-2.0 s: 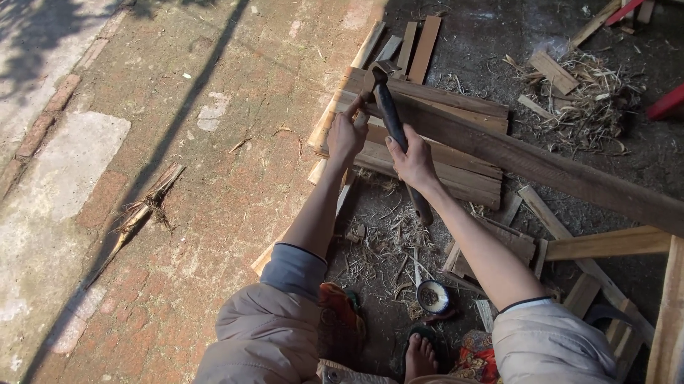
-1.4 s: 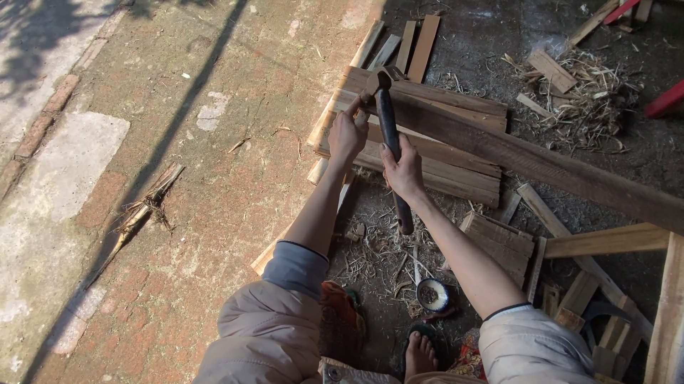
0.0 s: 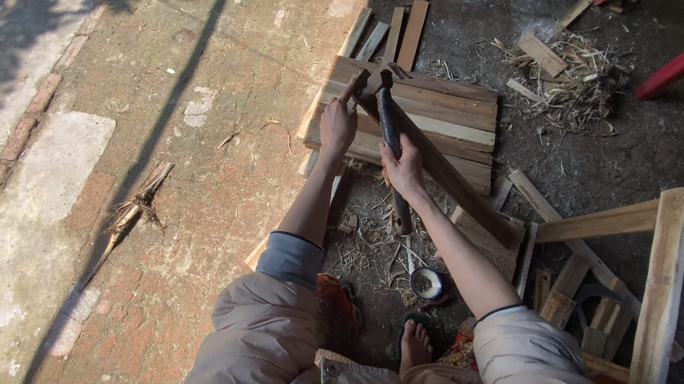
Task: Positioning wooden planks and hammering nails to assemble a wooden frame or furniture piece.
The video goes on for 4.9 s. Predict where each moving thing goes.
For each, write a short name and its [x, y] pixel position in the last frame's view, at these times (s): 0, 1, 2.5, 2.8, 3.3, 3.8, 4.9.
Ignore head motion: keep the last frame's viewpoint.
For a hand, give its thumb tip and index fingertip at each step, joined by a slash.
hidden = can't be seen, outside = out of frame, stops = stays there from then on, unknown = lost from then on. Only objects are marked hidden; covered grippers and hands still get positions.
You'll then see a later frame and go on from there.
dark-handled hammer: [392, 144] [371, 255] [378, 281] stops
long dark wooden plank: [440, 169] [437, 164] [438, 153] [473, 132] [530, 137] [513, 150] [511, 149]
light wooden side frame: [310, 181] [330, 201] [328, 201] [330, 200] [329, 195] stops
right hand: [385, 144]/[386, 143] [362, 256]/[373, 242] [473, 191]/[467, 192] [510, 152]/[499, 156] [548, 153]/[545, 157] [538, 170]/[533, 175] [536, 168]/[531, 172]

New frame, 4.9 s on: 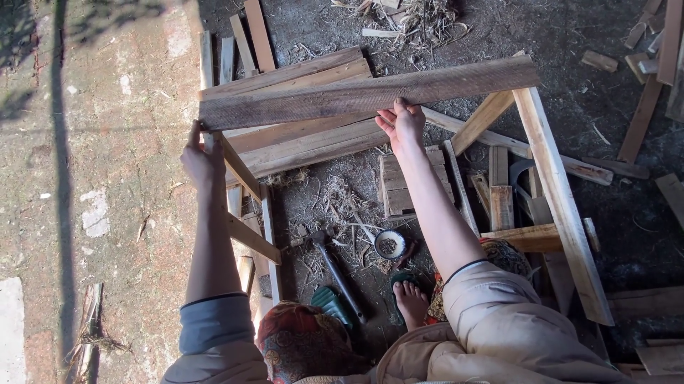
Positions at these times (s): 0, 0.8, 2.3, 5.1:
left hand: [222, 141]/[199, 118] [222, 142]/[200, 119] [211, 132]/[203, 122] [223, 129]/[201, 111]
right hand: [402, 97]/[402, 103] [400, 101]/[398, 106] [502, 69]/[512, 78] [524, 62]/[521, 73]

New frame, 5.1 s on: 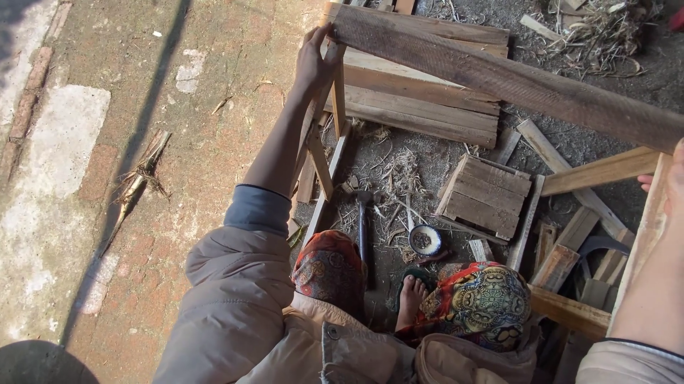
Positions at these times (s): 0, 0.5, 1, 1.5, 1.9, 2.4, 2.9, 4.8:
long dark wooden plank: [508, 82] [510, 84] [511, 86] [498, 79] [495, 80] [492, 78] [495, 82] [513, 86]
left hand: [341, 51]/[332, 23] [344, 44]/[340, 25] [334, 48]/[331, 18] [335, 38]/[334, 17] [326, 41]/[334, 30] [335, 41]/[336, 26] [335, 46]/[332, 14] [334, 67]/[333, 32]
right hand: outside/[668, 147] outside [681, 140]/outside outside/[682, 144] [663, 147]/[659, 145] [650, 148]/outside [656, 155]/[681, 137] [678, 156]/outside

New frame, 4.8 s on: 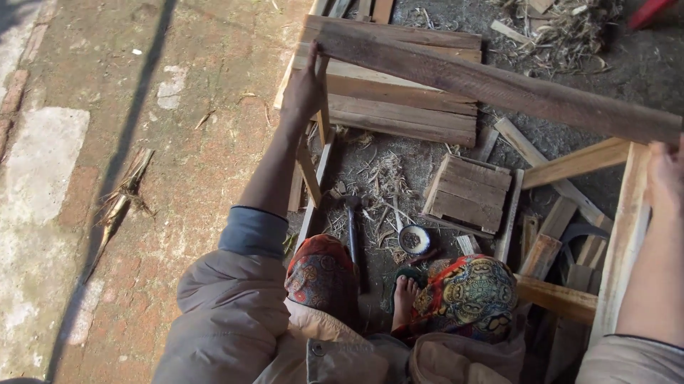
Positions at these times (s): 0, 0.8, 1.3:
left hand: [317, 75]/[313, 41] [308, 76]/[303, 33] [304, 79]/[297, 35]
right hand: [659, 143]/[683, 129] [668, 146]/[668, 134] [676, 126]/[672, 125]

